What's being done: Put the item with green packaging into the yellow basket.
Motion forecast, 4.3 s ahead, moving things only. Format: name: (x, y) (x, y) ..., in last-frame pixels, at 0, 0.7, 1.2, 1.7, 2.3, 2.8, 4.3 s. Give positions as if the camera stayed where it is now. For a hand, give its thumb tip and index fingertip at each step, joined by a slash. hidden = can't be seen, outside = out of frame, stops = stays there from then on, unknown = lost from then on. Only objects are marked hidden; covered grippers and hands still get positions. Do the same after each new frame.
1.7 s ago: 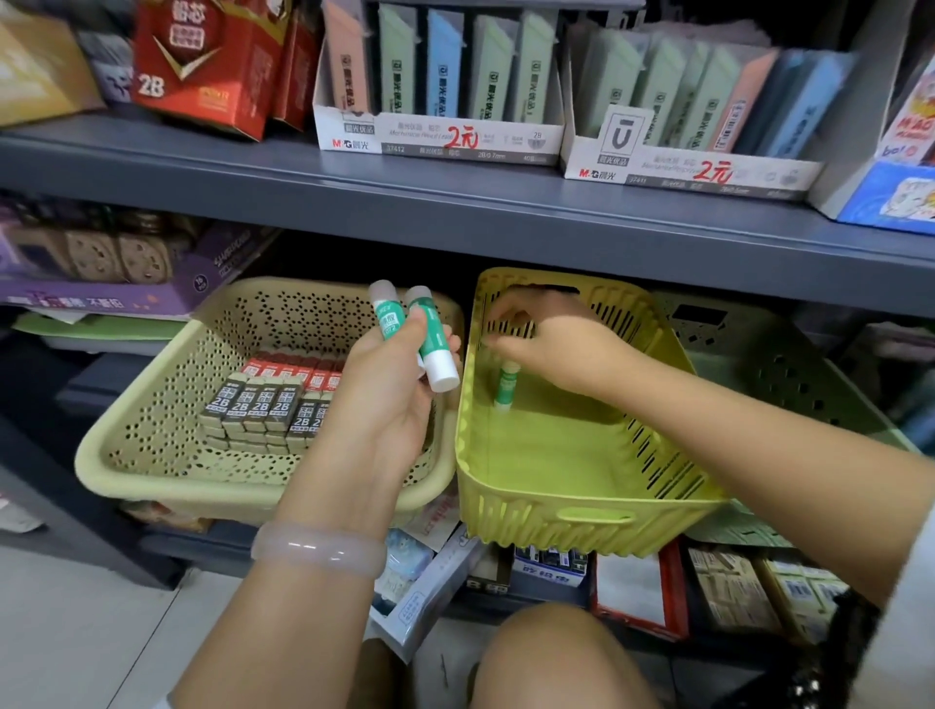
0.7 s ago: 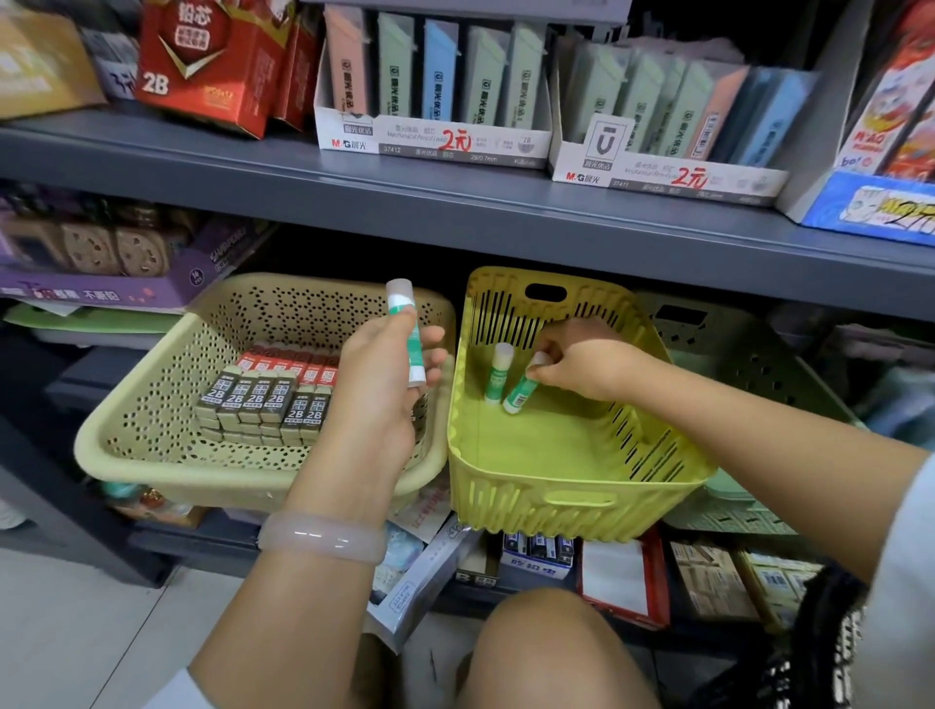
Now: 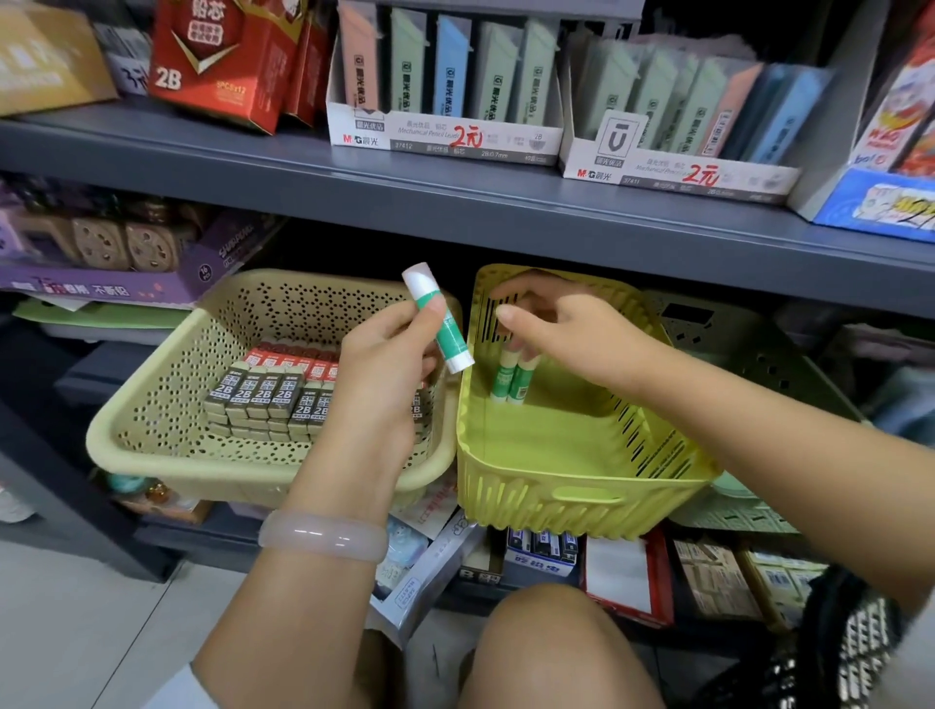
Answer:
green and white glue stick: (438, 317) (564, 370) (545, 379) stops
white and black shopping basket: (833, 651) (833, 651) (833, 651) (833, 651) outside outside (809, 639)
left hand: (443, 301)/(452, 303) (478, 326)/(474, 302) (477, 326)/(473, 304) (679, 475)/(704, 443) outside/(853, 686) outside (864, 607)/(848, 560)
right hand: (494, 304)/(485, 294) (548, 363)/(570, 360) (536, 373)/(543, 352) (723, 509)/(706, 480) outside/(870, 687) outside (829, 568)/(817, 574)

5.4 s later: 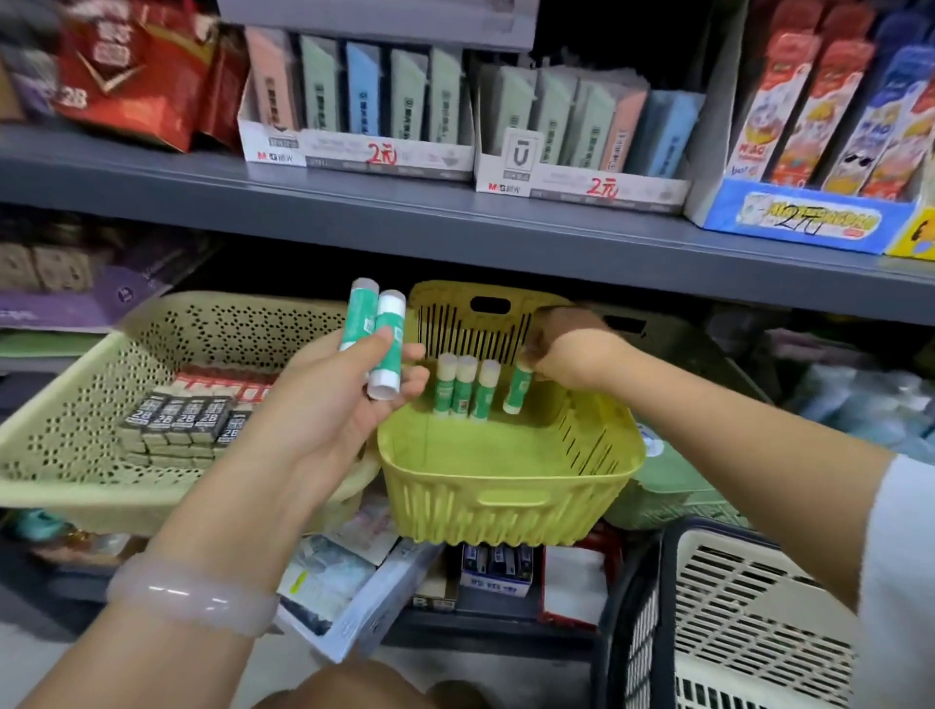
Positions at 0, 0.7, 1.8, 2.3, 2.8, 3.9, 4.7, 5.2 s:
green and white glue stick: (519, 384) (495, 390) stops
green and white glue stick: (387, 344) (365, 341) (476, 348) (517, 394) stops
green and white glue stick: (358, 319) (337, 316) (350, 324) (369, 337) (331, 337) (444, 404) stops
white and black shopping basket: (760, 629) (760, 629) (760, 629) (760, 629) (760, 629) (760, 629) (760, 629) outside
left hand: (394, 326)/(406, 325) (372, 323)/(383, 317) (376, 339)/(384, 342) (380, 342)/(393, 343) (353, 325)/(358, 331) (368, 346)/(380, 329) (735, 641)/(760, 633) outside
right hand: (523, 352)/(535, 354) (476, 372)/(480, 356) (487, 304)/(478, 311) (518, 370)/(525, 364) (460, 344)/(456, 326) (442, 391)/(456, 385) (715, 667)/(708, 663) outside

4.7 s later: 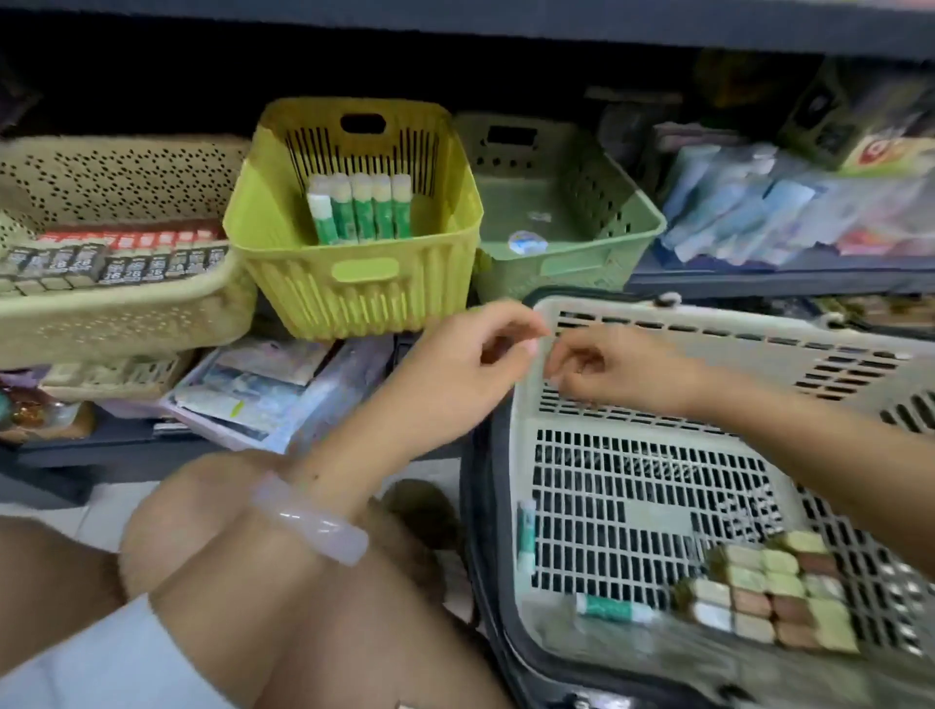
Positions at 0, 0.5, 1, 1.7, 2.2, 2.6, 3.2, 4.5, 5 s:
green and white glue stick: (526, 537) (529, 530) (571, 597) (531, 227) (316, 195) (272, 117) (339, 218) stops
green and white glue stick: (614, 608) (614, 608) (602, 518) (578, 319) (279, 310) (188, 158) (164, 176) (360, 223) (364, 221)
white and black shopping basket: (716, 504) (715, 502) (716, 510) (533, 373) stops
left hand: (535, 336)/(557, 328) (537, 412)/(556, 413) (538, 409)/(555, 414) (487, 322)/(479, 284) (316, 268)/(319, 240) (250, 126)/(251, 151) (149, 101)/(191, 129) (233, 181)/(250, 157) (217, 181)/(233, 154)
right hand: (551, 382)/(547, 380) (516, 532)/(530, 510) (584, 615)/(574, 596) (525, 268)/(514, 277) (342, 239)/(345, 249) (295, 96)/(301, 111) (339, 205)/(353, 188) (355, 198)/(376, 199) (348, 174)/(353, 165)

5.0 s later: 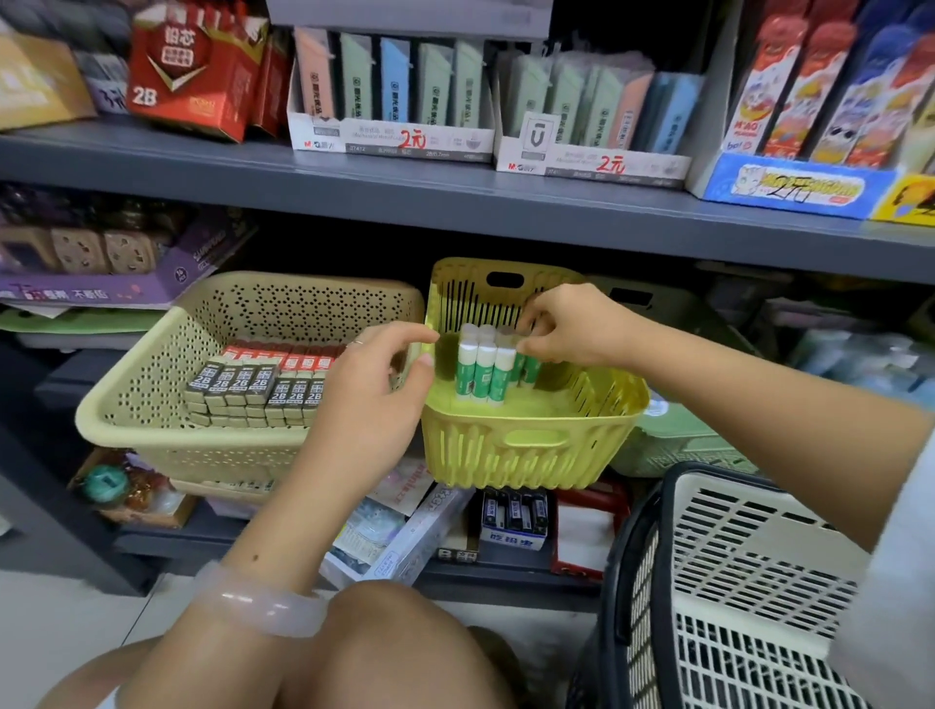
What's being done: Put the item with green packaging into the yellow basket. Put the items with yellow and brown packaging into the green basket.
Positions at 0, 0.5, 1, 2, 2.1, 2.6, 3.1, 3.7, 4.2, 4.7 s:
white and black shopping basket: (760, 599) (760, 599) outside outside outside outside stops
green plastic basket: (679, 383) (679, 383) (679, 383) (679, 383) (679, 383) (679, 383) (679, 383) (688, 379) (702, 382) (707, 377)
yellow and brown eraser: hidden hidden hidden hidden hidden outside (848, 652) (655, 510) (671, 482) (762, 482)
yellow and brown eraser: outside outside outside outside outside (855, 687) (679, 589) (572, 506) (597, 503) (689, 505)
left hand: (425, 351)/(447, 332) (763, 555)/(786, 547) outside/(779, 690) outside/(773, 677) (786, 708)/(774, 675) (800, 618)/(797, 589) (646, 502)/(676, 531) (557, 448)/(574, 468) (592, 463)/(600, 477) (690, 467)/(694, 487)
right hand: (512, 338)/(512, 327) (738, 578)/(732, 579) outside outside outside (795, 683)/(787, 600) (693, 535)/(645, 489) (691, 431)/(682, 423) (686, 443)/(692, 455) (699, 451)/(690, 454)

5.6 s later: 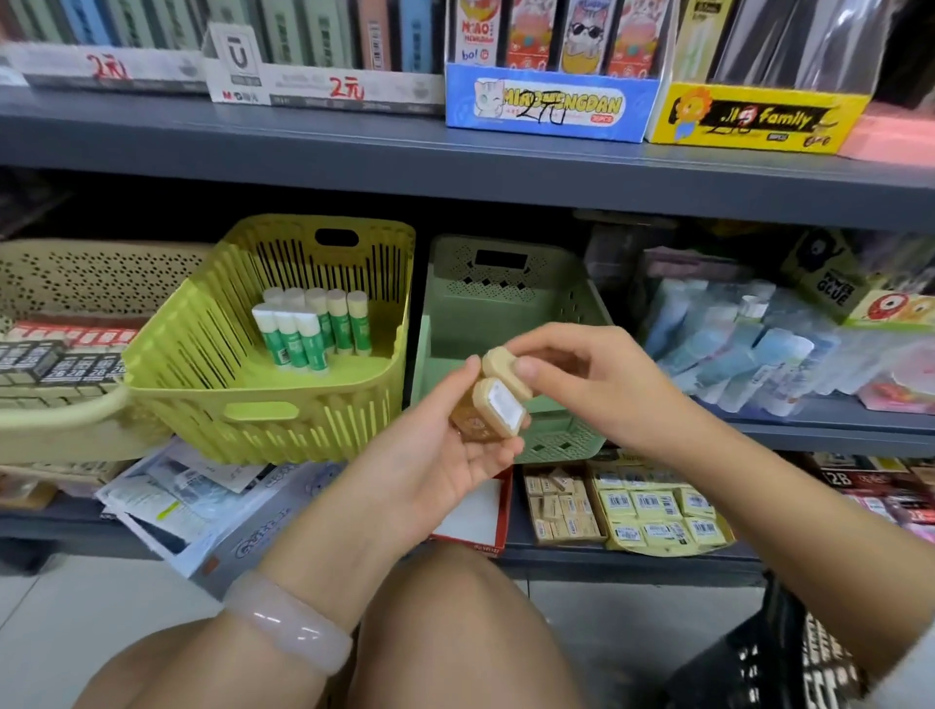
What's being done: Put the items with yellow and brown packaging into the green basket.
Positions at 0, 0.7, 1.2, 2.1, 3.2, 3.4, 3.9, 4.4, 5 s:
white and black shopping basket: (796, 658) (796, 658) (796, 658) hidden outside outside outside outside outside
yellow and brown eraser: (505, 370) (465, 341) (439, 341) stops
yellow and brown eraser: (489, 409) (509, 497) (452, 401) (478, 331) (457, 340) stops
left hand: (486, 356)/(521, 381) (527, 428)/(517, 425) (428, 348)/(476, 382) (459, 367)/(478, 363) (621, 500)/(658, 512) (636, 542)/(670, 555) (759, 683)/(799, 689) (693, 689)/(724, 664) outside/(709, 699)
right hand: (507, 366)/(488, 352) (466, 333)/(470, 344) (477, 305)/(466, 321) (477, 316)/(489, 324) (802, 592)/(800, 571) (801, 612)/(797, 554) (681, 535)/(682, 511) (792, 624)/(756, 594) outside

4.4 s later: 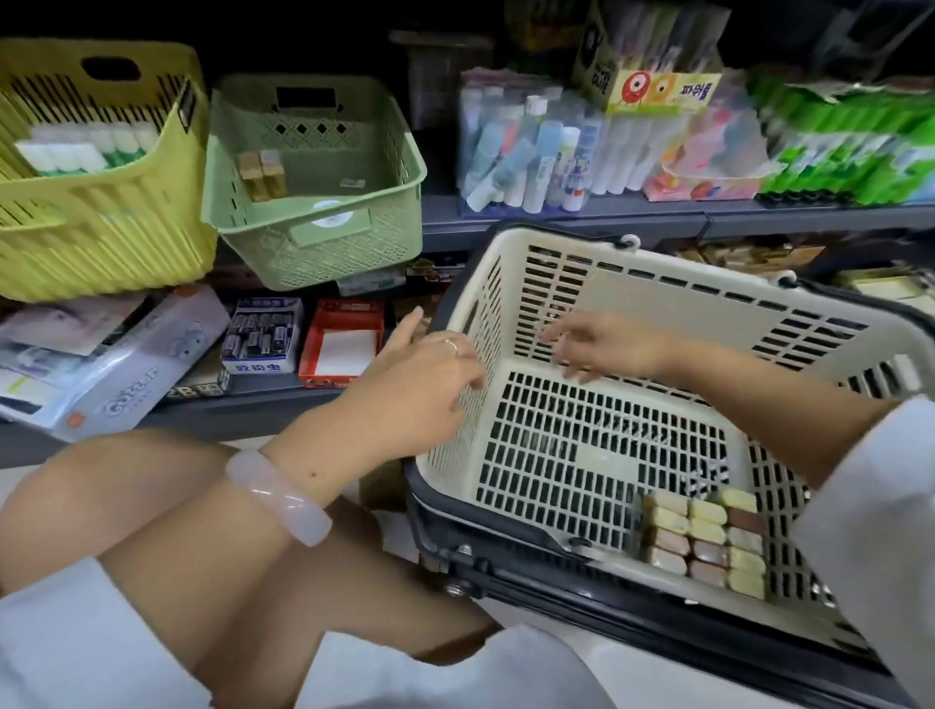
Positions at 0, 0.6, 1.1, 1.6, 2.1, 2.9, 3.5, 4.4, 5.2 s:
yellow and brown eraser: hidden hidden hidden hidden hidden (262, 128) (301, 161) hidden hidden
pale yellow eraser: hidden hidden hidden hidden hidden (269, 166) (200, 165) (189, 146) (269, 177)
orange and beige eraser pair: hidden hidden hidden hidden (574, 453) (258, 220) (194, 214) (189, 205) (207, 224)
left hand: (459, 387)/(490, 374) (503, 428)/(502, 416) (543, 415)/(549, 420) (531, 416)/(539, 417) (519, 367)/(531, 362) (235, 126)/(284, 160) (168, 144)/(220, 168) (149, 119)/(209, 152) (177, 146)/(219, 164)
right hand: (551, 346)/(536, 338) (642, 564)/(603, 506) (631, 573)/(603, 520) (634, 563)/(606, 520) (557, 474)/(553, 407) (264, 144)/(232, 117) (308, 153)/(308, 140) (160, 121)/(173, 143) (237, 165)/(269, 175)

